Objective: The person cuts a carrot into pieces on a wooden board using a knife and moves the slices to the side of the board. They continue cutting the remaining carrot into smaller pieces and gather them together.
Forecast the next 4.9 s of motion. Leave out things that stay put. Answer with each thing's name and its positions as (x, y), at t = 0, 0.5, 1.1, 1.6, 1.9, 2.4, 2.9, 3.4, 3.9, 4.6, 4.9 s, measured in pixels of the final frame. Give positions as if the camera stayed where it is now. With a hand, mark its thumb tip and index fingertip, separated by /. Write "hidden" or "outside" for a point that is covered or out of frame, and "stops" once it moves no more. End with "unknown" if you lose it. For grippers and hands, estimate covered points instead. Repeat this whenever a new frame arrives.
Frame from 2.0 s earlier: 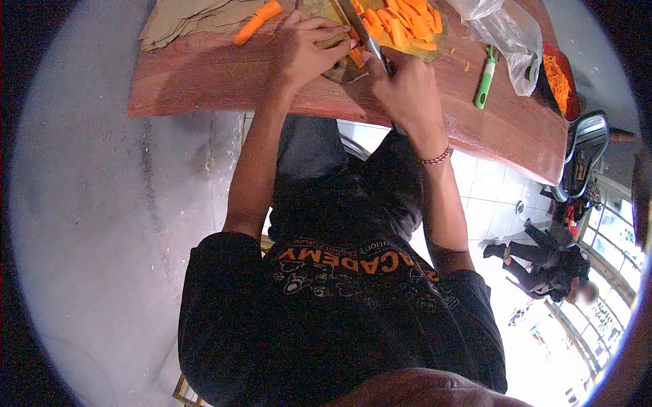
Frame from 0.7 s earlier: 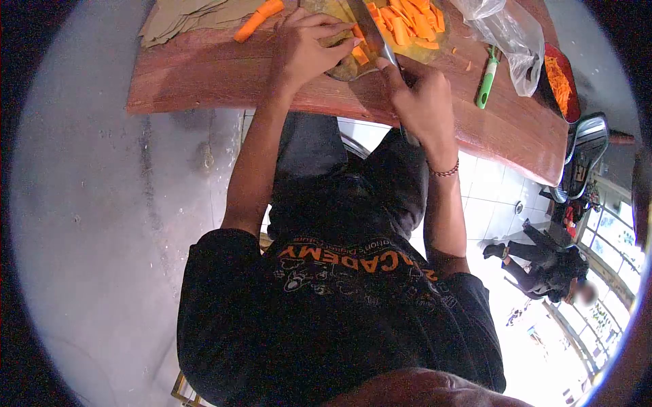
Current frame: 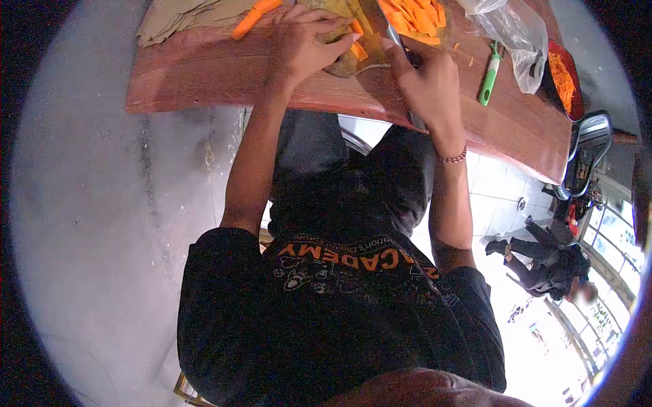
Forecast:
large kitchen knife: (393, 37) (380, 42) (381, 42) (378, 39) (376, 38) (380, 36) (402, 39) (392, 50) (393, 38) (412, 39) (400, 35)
left hand: (353, 39)/(345, 25) (351, 39)/(344, 25) (351, 38)/(343, 25) (351, 37)/(345, 23) (350, 38)/(343, 22) (354, 35)/(346, 19) (354, 35)/(347, 21) (347, 32)/(349, 18) (350, 34)/(346, 21) (351, 32)/(354, 23) (359, 27)/(354, 21)
right hand: (388, 42)/(398, 46) (379, 59)/(388, 57) (375, 57)/(386, 51) (378, 55)/(387, 54) (375, 52)/(385, 54) (376, 44)/(378, 64) (400, 49)/(404, 59) (390, 62)/(397, 72) (390, 50)/(396, 57) (411, 59)/(419, 47) (400, 64)/(415, 46)

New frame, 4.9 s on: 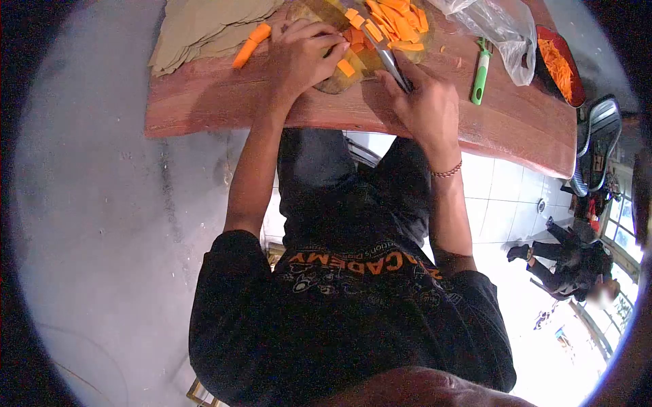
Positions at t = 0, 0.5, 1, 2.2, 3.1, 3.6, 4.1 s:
large kitchen knife: (379, 48) (389, 46) (391, 52) (338, 67) (328, 58) (334, 60) (360, 61)
small carrot piece: (344, 40) (335, 35) (339, 36) (309, 58) (326, 40) (308, 30) (280, 48)
left hand: (343, 45)/(338, 40) (340, 37)/(337, 27) (341, 37)/(334, 27) (304, 59)/(300, 44) (336, 48)/(327, 37) (315, 36)/(309, 29) (281, 51)/(280, 44)
right hand: (382, 76)/(395, 56) (390, 73)/(401, 52) (392, 77)/(401, 56) (346, 96)/(354, 77) (344, 88)/(353, 68) (345, 92)/(353, 72) (364, 70)/(373, 73)

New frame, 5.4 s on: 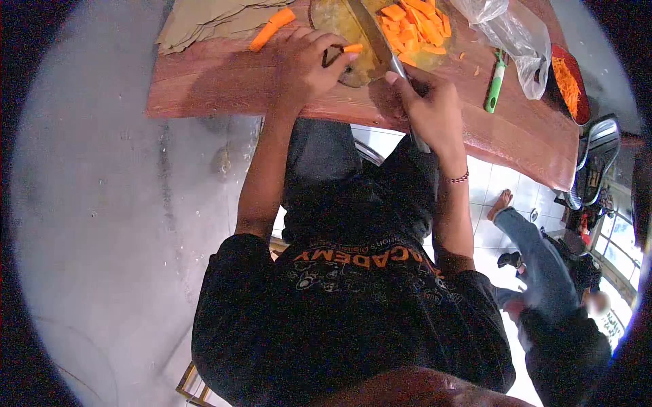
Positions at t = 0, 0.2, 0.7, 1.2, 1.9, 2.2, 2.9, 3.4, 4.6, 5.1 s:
large kitchen knife: (391, 61) (389, 61) (444, 59) (434, 71) (413, 54) (402, 63) (385, 56) (384, 47) (385, 42) (374, 44)
small carrot piece: (352, 49) (353, 51) (385, 20) hidden hidden hidden hidden hidden hidden hidden
thick carrot chunk: hidden hidden hidden outside (357, 30) (355, 32) (359, 31) (359, 35) stops
left hand: (346, 50)/(341, 44) (349, 53)/(344, 45) (382, 18)/(373, 5) outside (348, 26)/(336, 28) (357, 41)/(348, 21) (354, 42)/(353, 32) stops
right hand: (390, 79)/(397, 78) (386, 80)/(395, 78) (441, 82)/(442, 81) (435, 94)/(432, 93) (417, 70)/(417, 80) (406, 78)/(409, 81) (392, 71)/(397, 80) (391, 63)/(397, 71) (389, 54)/(395, 62) (376, 57)/(385, 64)

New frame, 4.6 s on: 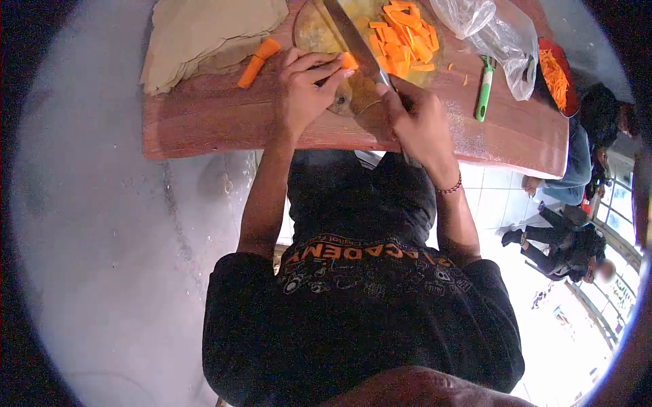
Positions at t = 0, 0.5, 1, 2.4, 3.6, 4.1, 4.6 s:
large kitchen knife: (376, 73) (365, 75) (373, 72) (372, 76) (373, 79) (367, 79) (355, 74)
right hand: (382, 88)/(387, 91) (369, 92)/(377, 93) (379, 85)/(383, 85) (379, 92)/(384, 90) (378, 96)/(383, 93) (373, 98)/(379, 90) (355, 94)/(369, 93)

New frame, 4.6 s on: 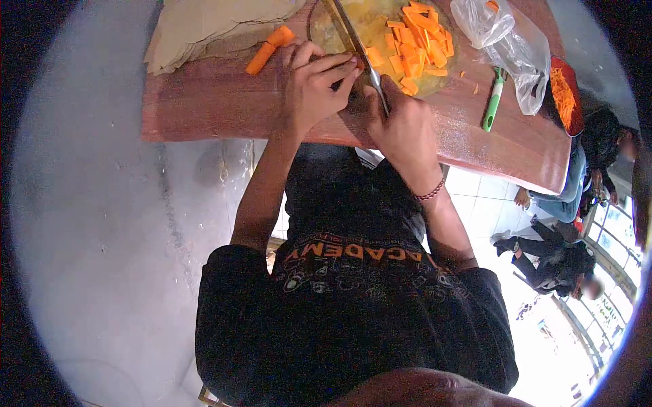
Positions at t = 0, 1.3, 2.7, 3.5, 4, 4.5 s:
large kitchen knife: (370, 71) (391, 93) (376, 87) (382, 74) stops
right hand: (368, 91)/(381, 92) (393, 118)/(399, 104) (379, 115)/(385, 104) (386, 94)/(394, 92) (389, 98)/(395, 93) (386, 93)/(392, 92)

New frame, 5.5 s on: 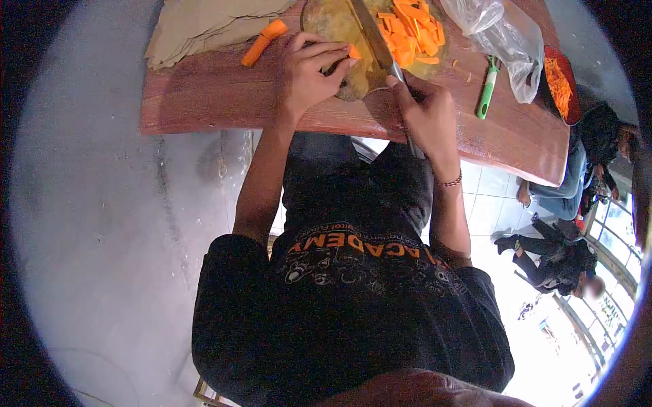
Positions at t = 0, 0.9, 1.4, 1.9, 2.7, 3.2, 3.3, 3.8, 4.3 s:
large kitchen knife: (390, 65) (376, 72) (375, 74) (372, 73) (378, 73) (379, 72) (381, 71) (396, 66) (410, 66)
thick carrot chunk: (354, 53) (352, 56) (351, 56) (351, 57) (353, 54) (355, 53) (355, 52) (363, 50) (377, 47)
left hand: (351, 61)/(347, 49) (350, 62)/(348, 50) (351, 61)/(345, 49) (349, 62)/(345, 54) (349, 61)/(347, 49) (349, 61)/(347, 50) (350, 61)/(347, 50) (360, 58)/(360, 49) (376, 57)/(376, 40)
right hand: (391, 82)/(398, 82) (380, 91)/(385, 85) (379, 91)/(385, 86) (375, 91)/(382, 84) (379, 92)/(386, 86) (380, 90)/(388, 83) (381, 89)/(389, 86) (399, 85)/(403, 78) (409, 85)/(401, 78)

